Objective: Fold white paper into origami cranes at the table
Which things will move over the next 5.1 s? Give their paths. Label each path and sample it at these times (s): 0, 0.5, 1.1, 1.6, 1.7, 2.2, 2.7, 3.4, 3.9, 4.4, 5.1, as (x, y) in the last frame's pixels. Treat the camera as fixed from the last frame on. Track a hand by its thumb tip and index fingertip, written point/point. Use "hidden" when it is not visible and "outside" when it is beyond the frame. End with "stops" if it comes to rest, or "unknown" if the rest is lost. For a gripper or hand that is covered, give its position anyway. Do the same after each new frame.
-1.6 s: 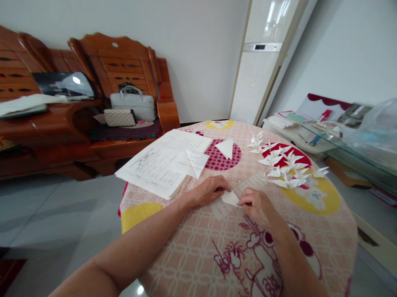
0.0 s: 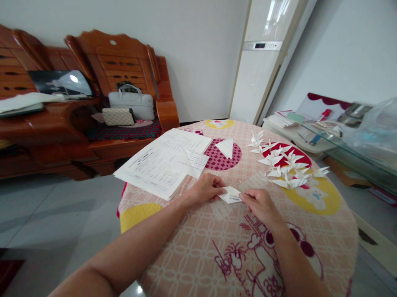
small folded white origami paper: (231, 195) (234, 198) (236, 197) stops
left hand: (227, 192)/(226, 193) (226, 194)/(232, 195) (228, 196)/(233, 195) (231, 200)/(238, 193) (231, 201)/(238, 194) (230, 203)/(237, 195) (229, 202)/(238, 195) (229, 201)/(240, 198) (229, 201)/(242, 199) (229, 202)/(243, 207) (238, 197)/(233, 196)
right hand: (240, 194)/(245, 206) (242, 199)/(244, 203) (249, 198)/(246, 199) (251, 201)/(245, 201) (252, 201)/(245, 201) (253, 201)/(247, 201) (252, 204)/(249, 203) (250, 202)/(249, 203) (247, 199)/(248, 204) (245, 198)/(246, 203) (242, 189)/(246, 199)

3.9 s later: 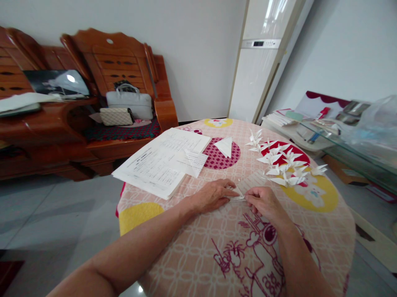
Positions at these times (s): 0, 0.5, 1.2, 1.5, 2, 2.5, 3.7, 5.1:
small folded white origami paper: (238, 195) (237, 196) (238, 195) (238, 195) (229, 192) stops
left hand: (228, 199)/(241, 198) (228, 200)/(242, 205) (236, 195)/(231, 195) (234, 194)/(230, 195) (224, 186)/(218, 192) (227, 188)/(220, 193) (225, 186)/(219, 191) (228, 190)/(226, 193)
right hand: (246, 197)/(247, 203) (243, 196)/(244, 202) (241, 187)/(245, 197) (241, 185)/(240, 192) (238, 197)/(229, 200) (230, 202)/(228, 204) (230, 202)/(228, 202) (233, 203)/(229, 205)

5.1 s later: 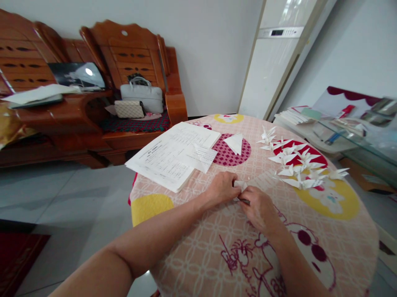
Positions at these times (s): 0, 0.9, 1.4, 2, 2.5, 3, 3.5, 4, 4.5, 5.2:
left hand: (237, 188)/(235, 190) (232, 192)/(236, 191) (231, 193)/(236, 195) (232, 195)/(235, 196) (231, 196)/(232, 196) (238, 187)/(236, 189) (234, 184)/(229, 186) stops
right hand: (242, 201)/(237, 202) (238, 197)/(240, 205) (240, 198)/(246, 208) (241, 198)/(244, 206) (240, 197)/(239, 201) (239, 198)/(236, 200) (250, 190)/(248, 184) (243, 188)/(242, 184) (240, 186)/(241, 184) (240, 184)/(241, 189)

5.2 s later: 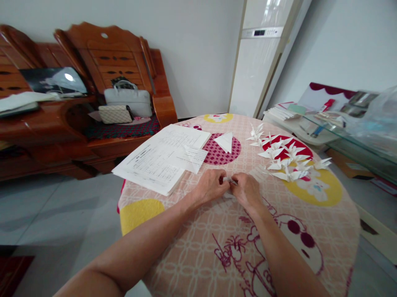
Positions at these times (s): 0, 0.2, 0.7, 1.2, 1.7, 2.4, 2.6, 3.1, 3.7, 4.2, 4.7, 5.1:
left hand: (225, 182)/(221, 186) (222, 182)/(217, 185) (218, 182)/(213, 185) (218, 183)/(222, 181) (225, 192)/(233, 189) (227, 193)/(232, 191) (226, 192)/(232, 188) (220, 189)/(231, 187) (219, 190)/(226, 184) (213, 186)/(220, 184) (225, 184)/(224, 186) (224, 184)/(225, 184)
right hand: (231, 182)/(232, 187) (231, 183)/(233, 187) (233, 184)/(232, 191) (234, 192)/(230, 192) (238, 194)/(233, 199) (240, 194)/(242, 200) (240, 194)/(242, 199) (239, 193)/(233, 195) (234, 196)/(230, 198) (232, 195)/(230, 199) (233, 195)/(230, 199) (232, 195)/(226, 192)

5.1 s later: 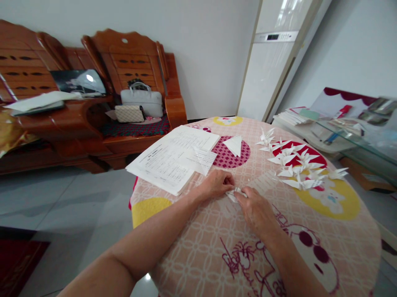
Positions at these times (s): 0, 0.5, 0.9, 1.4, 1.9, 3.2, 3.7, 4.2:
left hand: (233, 188)/(233, 188) (228, 185)/(228, 185) (226, 187)/(227, 185) (224, 188)/(227, 188) (221, 185)/(226, 186) (230, 200)/(234, 193) (228, 207)/(235, 203) (229, 201)/(235, 200)
right hand: (240, 200)/(234, 195) (241, 201)/(232, 194) (242, 200)/(232, 193) (241, 200)/(233, 192) (240, 201)/(231, 193) (244, 199)/(238, 203) (253, 203)/(244, 207) (245, 194)/(241, 184)

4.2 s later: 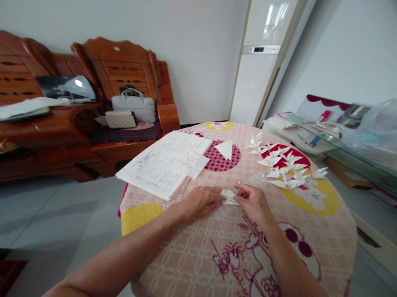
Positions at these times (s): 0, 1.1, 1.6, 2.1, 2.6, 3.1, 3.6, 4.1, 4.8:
small folded white origami paper: (229, 196) (237, 200) (236, 200) stops
left hand: (220, 204)/(226, 202) (230, 205)/(232, 204) (232, 205)/(233, 205) (231, 203)/(231, 204) (232, 204)/(230, 205) (228, 201)/(229, 203) stops
right hand: (235, 196)/(232, 187) (246, 201)/(239, 202) (239, 207)/(235, 207) (238, 205)/(236, 208) (237, 205)/(236, 209) (240, 203)/(238, 210) (241, 202)/(238, 207) stops

